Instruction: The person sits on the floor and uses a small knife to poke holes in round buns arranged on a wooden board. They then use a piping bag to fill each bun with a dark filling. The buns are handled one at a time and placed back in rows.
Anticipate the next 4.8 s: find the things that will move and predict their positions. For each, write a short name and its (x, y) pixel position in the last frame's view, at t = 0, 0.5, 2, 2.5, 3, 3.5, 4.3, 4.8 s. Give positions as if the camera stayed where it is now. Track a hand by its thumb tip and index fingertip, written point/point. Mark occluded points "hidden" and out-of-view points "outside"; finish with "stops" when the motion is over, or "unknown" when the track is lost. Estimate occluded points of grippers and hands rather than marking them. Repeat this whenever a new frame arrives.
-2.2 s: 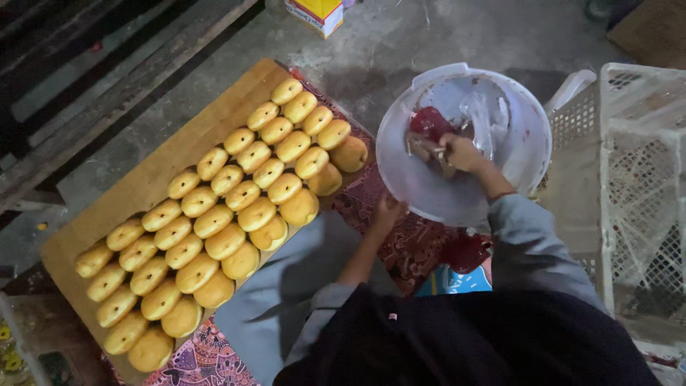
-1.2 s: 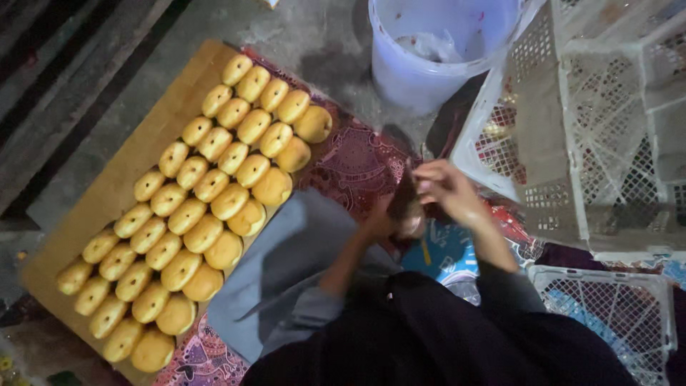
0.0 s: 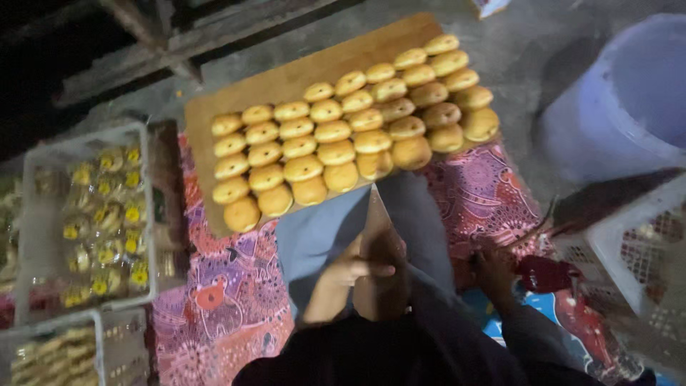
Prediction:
brown filled piping bag: (379, 263) (341, 291) (321, 320) (331, 323) (338, 318) stops
black-handled scissors: hidden (433, 211) (398, 231) (404, 242) (399, 246) (397, 253) (395, 260) (401, 252)
left hand: (390, 273)/(397, 240) (352, 310)/(360, 284) (337, 345)/(338, 255) (344, 351)/(350, 262) (348, 348)/(366, 291) (348, 354)/(358, 324) (349, 358)/(363, 321) (348, 356)/(371, 272)
right hand: (473, 261)/(474, 243) (439, 215)/(429, 201) (455, 233)/(425, 211) (444, 255)/(394, 231) (445, 268)/(392, 235) (441, 275)/(387, 245) (436, 286)/(391, 250) (451, 275)/(402, 241)

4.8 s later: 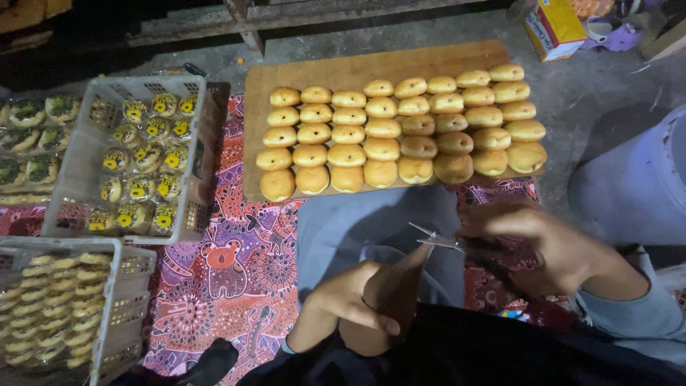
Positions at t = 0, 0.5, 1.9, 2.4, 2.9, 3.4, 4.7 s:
brown filled piping bag: (388, 300) (388, 301) (396, 290) (452, 252) (534, 211) (575, 192) (569, 185)
black-handled scissors: (465, 247) (465, 249) (534, 227) hidden hidden hidden hidden
left hand: (393, 334)/(426, 261) (392, 333)/(407, 304) (400, 317)/(423, 268) (468, 260)/(463, 241) (540, 211)/(536, 195) (580, 206)/(584, 194) (581, 184)/(581, 178)
right hand: (512, 278)/(469, 236) (506, 280)/(469, 245) (537, 250)/(532, 232) (483, 261)/(481, 248) (539, 178)/(538, 166) (552, 159)/(552, 153) (537, 159)/(543, 156)

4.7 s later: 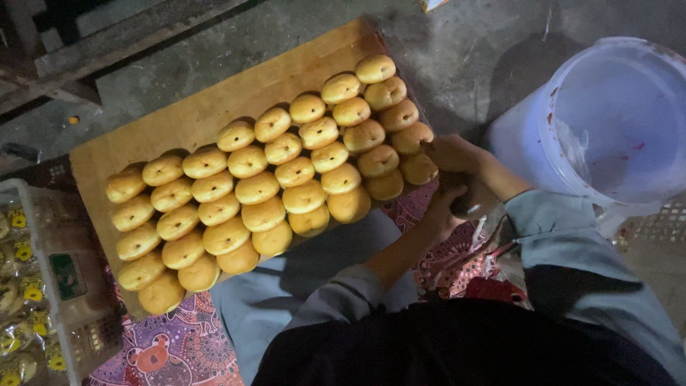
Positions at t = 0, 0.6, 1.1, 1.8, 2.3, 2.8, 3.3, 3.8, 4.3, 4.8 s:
brown filled piping bag: (459, 184) (461, 172) (451, 158) (451, 155) (447, 143) (433, 130) (432, 130) (445, 122) (424, 104) (417, 101)
left hand: (466, 190)/(467, 176) (475, 173)/(482, 167) (465, 166)/(468, 156) (457, 156)/(468, 152) (467, 151)/(471, 142) (456, 157)/(450, 135) (441, 138)/(450, 134) (457, 135)/(463, 129) (431, 100)/(437, 107) (424, 101)/(429, 104)
right hand: (424, 160)/(430, 152) (426, 142)/(430, 130) (413, 131)/(413, 123) (413, 134)/(424, 134) (407, 118)/(413, 108) (402, 109)/(411, 105) (406, 116)/(401, 103) (410, 104)/(416, 91) (384, 76)/(404, 80) (383, 73)/(387, 70)

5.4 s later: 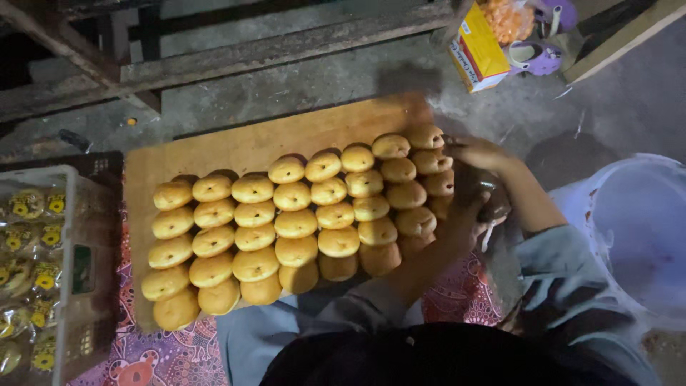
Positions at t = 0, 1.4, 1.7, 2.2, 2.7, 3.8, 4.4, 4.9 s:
brown filled piping bag: (473, 188) (404, 350) (400, 345) (397, 340) (397, 344) (410, 315) (412, 294) (416, 285)
left hand: (485, 194)/(485, 192) (413, 367)/(411, 345) (403, 365)/(401, 341) (398, 358)/(403, 343) (399, 370)/(406, 350) (417, 331)/(415, 309) (420, 311)/(419, 289) (424, 297)/(421, 279)
right hand: (448, 152)/(444, 142) (381, 303)/(384, 300) (381, 287)/(386, 293) (381, 281)/(386, 279) (380, 281)/(386, 273) (388, 263)/(398, 260) (385, 251)/(393, 237) (386, 254)/(394, 243)

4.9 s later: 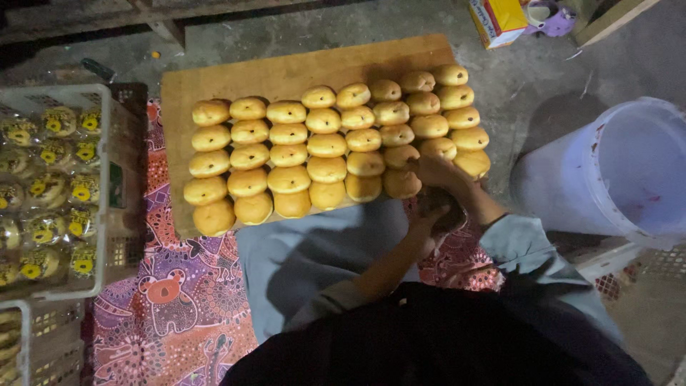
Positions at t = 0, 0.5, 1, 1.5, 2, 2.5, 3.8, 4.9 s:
brown filled piping bag: (436, 202) (441, 199) (446, 194) (443, 180) (440, 178) (436, 176) (428, 140) (430, 126)
left hand: (446, 208)/(442, 194) (452, 210)/(447, 194) (454, 205)/(454, 198) (459, 185)/(457, 173) (448, 180)/(450, 171) (444, 178)/(444, 168) (442, 144)/(448, 146) (453, 130)/(452, 134)
right hand: (409, 174)/(417, 167) (413, 174)/(422, 175) (425, 172)/(428, 157) (411, 153)/(418, 153) (405, 158)/(412, 153) (401, 161)/(406, 150) (393, 115)/(404, 112) (406, 101)/(407, 90)

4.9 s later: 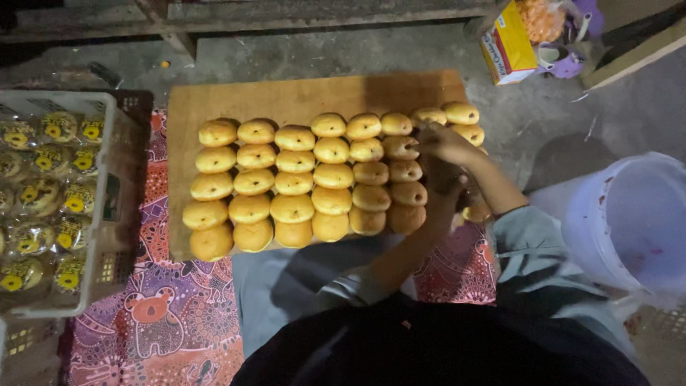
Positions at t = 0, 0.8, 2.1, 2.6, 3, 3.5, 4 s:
brown filled piping bag: (442, 174) (434, 170) (396, 288) (346, 314) (337, 318) (336, 312) (336, 302)
left hand: (464, 181)/(463, 184) (451, 171)/(454, 174) (386, 299)/(402, 292) (356, 316)/(358, 308) (346, 333)/(352, 319) (339, 323)/(346, 315) (331, 308)/(340, 298)
right hand: (419, 147)/(420, 135) (403, 141)/(407, 140) (398, 236)/(388, 239) (329, 289)/(331, 283) (318, 290)/(324, 280) (319, 269)/(326, 273) (326, 250)/(327, 255)

